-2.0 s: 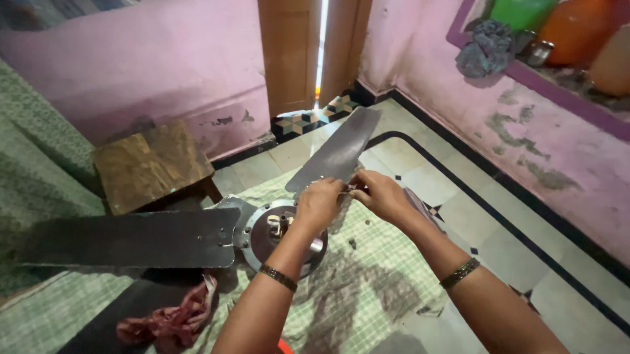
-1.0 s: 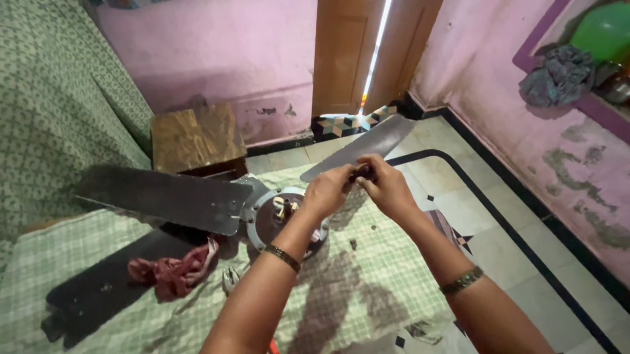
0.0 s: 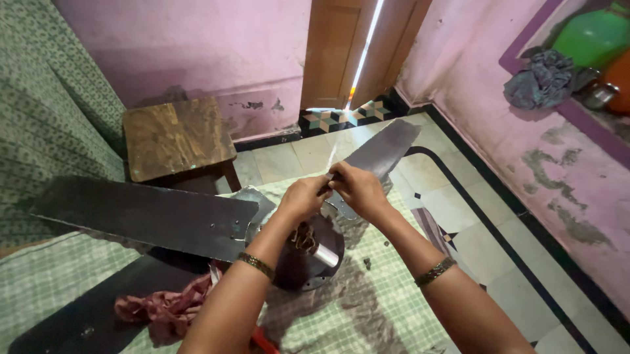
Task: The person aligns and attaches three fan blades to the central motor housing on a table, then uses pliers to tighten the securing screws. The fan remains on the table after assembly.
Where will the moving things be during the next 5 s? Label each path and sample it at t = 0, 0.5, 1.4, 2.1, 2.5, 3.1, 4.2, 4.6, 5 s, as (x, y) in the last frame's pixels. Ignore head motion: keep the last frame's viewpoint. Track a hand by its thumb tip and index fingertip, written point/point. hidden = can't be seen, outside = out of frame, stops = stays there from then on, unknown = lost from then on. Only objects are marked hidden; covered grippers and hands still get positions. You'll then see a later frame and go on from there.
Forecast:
ceiling fan motor with two attached blades: (300, 246) (297, 246) (298, 241) (297, 243) (294, 240) (288, 236) stops
black-handled screwdriver: (330, 182) (323, 182) (322, 177) (323, 183) (353, 184) (401, 197) (387, 216) (384, 223) (384, 223)
left hand: (331, 192)/(330, 184) (327, 192)/(326, 189) (325, 189)/(324, 181) (327, 190)/(327, 183) (344, 188)/(344, 185) (403, 198)/(398, 193) (397, 226)/(392, 226) (399, 216)/(387, 199) (386, 207)/(373, 179)
right hand: (331, 183)/(334, 171) (328, 186)/(325, 176) (325, 177)/(329, 173) (326, 180)/(334, 177) (359, 189)/(364, 183) (405, 209)/(400, 211) (400, 226)/(398, 220) (401, 207)/(408, 192) (395, 199)/(403, 176)

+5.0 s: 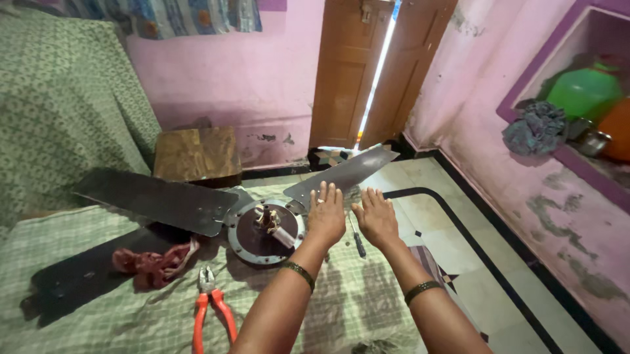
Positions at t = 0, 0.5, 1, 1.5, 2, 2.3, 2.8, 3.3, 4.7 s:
loose dark fan blade: (103, 264) (103, 264) (103, 264) (103, 264) (119, 259) (124, 261) (128, 256) (114, 260) (110, 201)
left hand: (346, 213)/(337, 189) (297, 204)/(284, 181) (209, 208)/(193, 186) (61, 245)/(36, 227) (5, 315)/outside (2, 318)/(1, 318) (18, 306)/(22, 303) outside outside
right hand: (354, 207)/(365, 190) (306, 197)/(317, 177) (225, 204)/(238, 179) (85, 239)/(97, 205) (22, 317)/(7, 284) (45, 340)/(40, 291) (41, 345)/(21, 301) (15, 326)/outside (95, 224)/(65, 203)

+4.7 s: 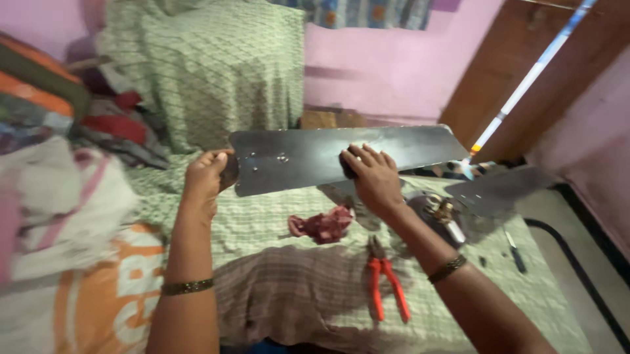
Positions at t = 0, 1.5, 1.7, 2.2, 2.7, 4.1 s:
loose dark fan blade: (340, 157) (551, 318) (544, 337) (537, 349) (528, 349) outside
left hand: (224, 154)/(232, 153) (453, 196)/(455, 183) (449, 209)/(458, 201) (453, 204)/(448, 198) (400, 178)/(399, 172) (391, 195)/(389, 192)
right hand: (356, 171)/(344, 150) (553, 279)/(552, 288) (546, 298)/(550, 312) (549, 311)/(546, 323) (551, 322)/(555, 341) (549, 316)/(549, 334)

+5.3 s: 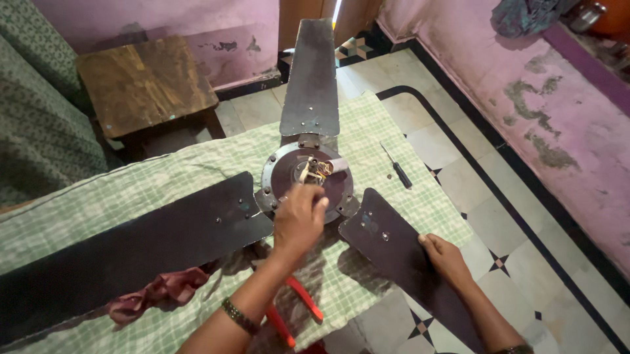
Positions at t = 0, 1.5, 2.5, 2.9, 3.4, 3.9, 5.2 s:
left hand: (326, 201)/(319, 192) (368, 259)/(341, 236) (376, 257)/(386, 233) (380, 251)/(387, 231) (380, 250)/(386, 232) (376, 252)/(385, 233) (376, 255)/(383, 237)
right hand: (422, 237)/(425, 251) (423, 238)/(423, 244) (423, 237)/(423, 239) (423, 233)/(424, 238) (422, 233)/(424, 237) (422, 224)/(425, 225) (359, 200)/(358, 191)

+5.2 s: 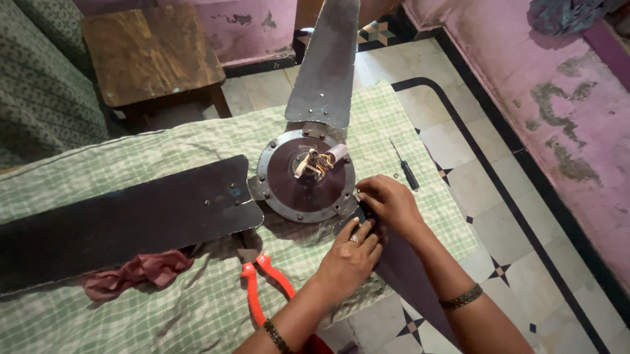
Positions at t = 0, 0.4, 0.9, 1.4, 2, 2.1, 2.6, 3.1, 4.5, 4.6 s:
loose dark fan blade: (411, 278) (411, 280) (409, 280) (429, 292) (427, 293) (426, 293) (416, 288) (411, 291) (411, 299) (412, 301)
left hand: (372, 256)/(382, 237) (371, 256)/(381, 238) (370, 256)/(381, 238) (365, 263)/(381, 242) (363, 266)/(381, 247) (362, 268)/(381, 248) (361, 268)/(378, 249) (359, 268)/(376, 248) (360, 271)/(380, 251) (359, 300)/(375, 256)
right hand: (361, 195)/(360, 186) (352, 198)/(351, 188) (351, 200)/(349, 189) (413, 233)/(399, 204) (381, 235)/(368, 210) (384, 217)/(372, 198) (399, 203)/(397, 195) (365, 203)/(359, 192) (377, 208)/(380, 219) (377, 209)/(380, 219)

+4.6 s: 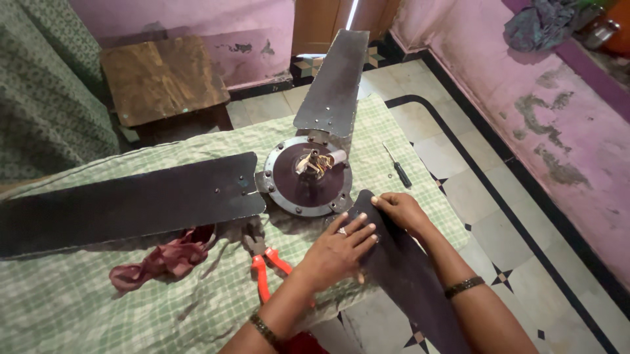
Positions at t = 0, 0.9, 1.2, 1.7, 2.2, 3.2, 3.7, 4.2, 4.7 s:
loose dark fan blade: (408, 280) (403, 278) (402, 278) (402, 278) (398, 277) stops
left hand: (360, 278)/(372, 237) (338, 204)/(346, 220) (338, 206)/(343, 224) (338, 206)/(344, 221) (339, 207)/(344, 222) (340, 208)/(341, 229) stops
right hand: (374, 200)/(377, 211) (373, 199)/(376, 208) (376, 199)/(383, 201) (359, 189)/(359, 189) (352, 195)/(347, 186) (347, 193)/(347, 192) (340, 191)/(350, 190) (355, 192)/(351, 184) (343, 192)/(351, 191)

